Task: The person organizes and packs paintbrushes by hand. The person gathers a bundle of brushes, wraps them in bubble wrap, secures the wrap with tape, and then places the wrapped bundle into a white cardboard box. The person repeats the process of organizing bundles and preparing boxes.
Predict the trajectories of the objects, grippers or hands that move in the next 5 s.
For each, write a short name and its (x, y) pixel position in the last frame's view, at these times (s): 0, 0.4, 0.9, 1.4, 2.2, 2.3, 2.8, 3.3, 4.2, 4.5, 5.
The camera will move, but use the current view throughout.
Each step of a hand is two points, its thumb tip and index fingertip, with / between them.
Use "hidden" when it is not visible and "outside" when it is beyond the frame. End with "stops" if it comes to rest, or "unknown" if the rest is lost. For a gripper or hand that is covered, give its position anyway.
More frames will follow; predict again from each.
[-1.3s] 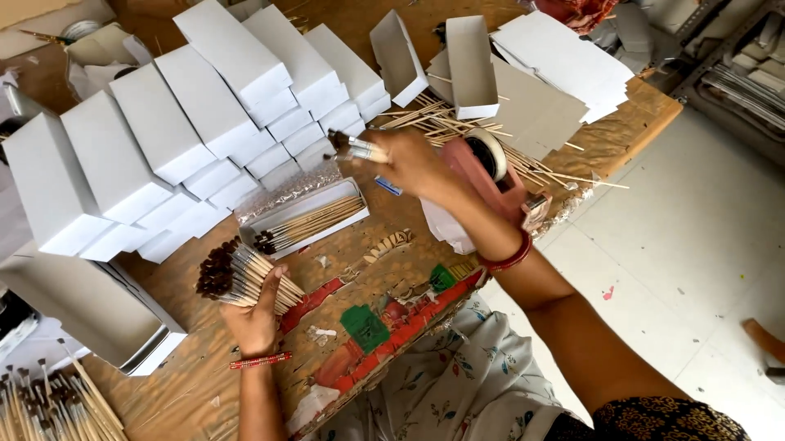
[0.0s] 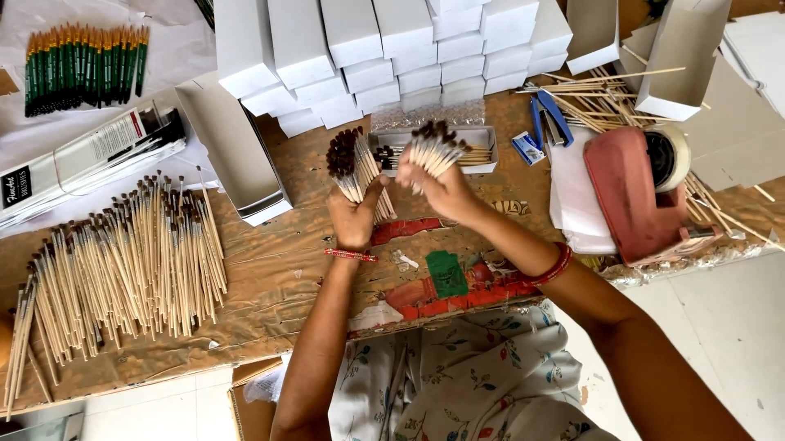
large bundle of wooden paintbrushes: (357, 172) (374, 177) (374, 177) (355, 175) (376, 180) (379, 182) stops
small bundle of wooden paintbrushes: hidden hidden (403, 163) (398, 213) (444, 158) (436, 168) (425, 170) (428, 168) (434, 169) (431, 174) (434, 176)
left hand: (381, 179)/(380, 173) (399, 187)/(399, 178) (402, 189)/(396, 179) (382, 184)/(383, 173) (400, 192)/(402, 180) (404, 193)/(405, 182) (407, 195)/(402, 183) (406, 195)/(402, 184) (407, 197)/(403, 185) (408, 197)/(401, 182) (400, 196)/(400, 188)
right hand: (403, 173)/(398, 169) (416, 163)/(412, 150) (407, 156)/(400, 151) (401, 215)/(390, 210) (426, 159)/(417, 146) (418, 169)/(412, 156) (411, 175)/(405, 169) (414, 176)/(410, 167) (419, 175)/(412, 167) (414, 183)/(411, 173) (413, 186)/(408, 174)

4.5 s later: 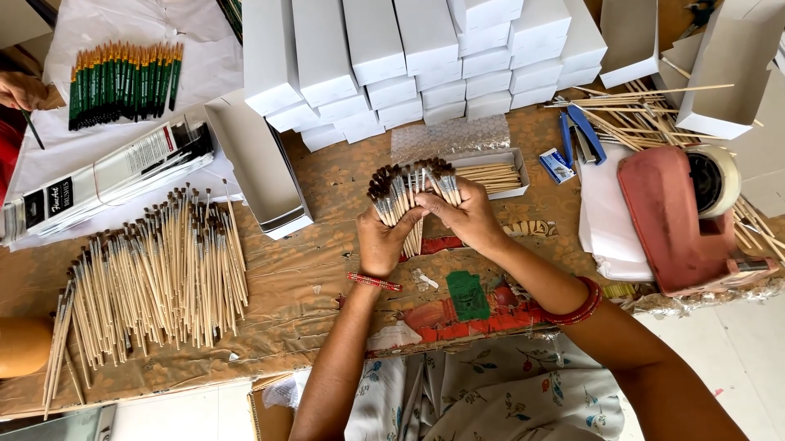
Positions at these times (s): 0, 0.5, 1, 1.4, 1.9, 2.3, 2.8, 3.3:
large bundle of wooden paintbrushes: (392, 200) (395, 199) (396, 200) (397, 199) (398, 201) (396, 199) (368, 180) (202, 231)
small bundle of wooden paintbrushes: (446, 187) (449, 189) (454, 187) (460, 188) (459, 189) (464, 186) (429, 233) (416, 190)
left hand: (422, 210)/(415, 195) (415, 209)/(414, 201) (420, 210)/(410, 198) (417, 208)/(417, 202) (419, 209)/(407, 198) (415, 205)/(415, 196) (378, 182)/(372, 182) (242, 227)/(191, 244)
right hand: (429, 196)/(426, 186) (428, 199)/(423, 187) (429, 196)/(431, 175) (435, 193)/(432, 176) (433, 195)/(431, 174) (441, 188)/(438, 170) (411, 249)/(407, 238) (430, 196)/(417, 174)

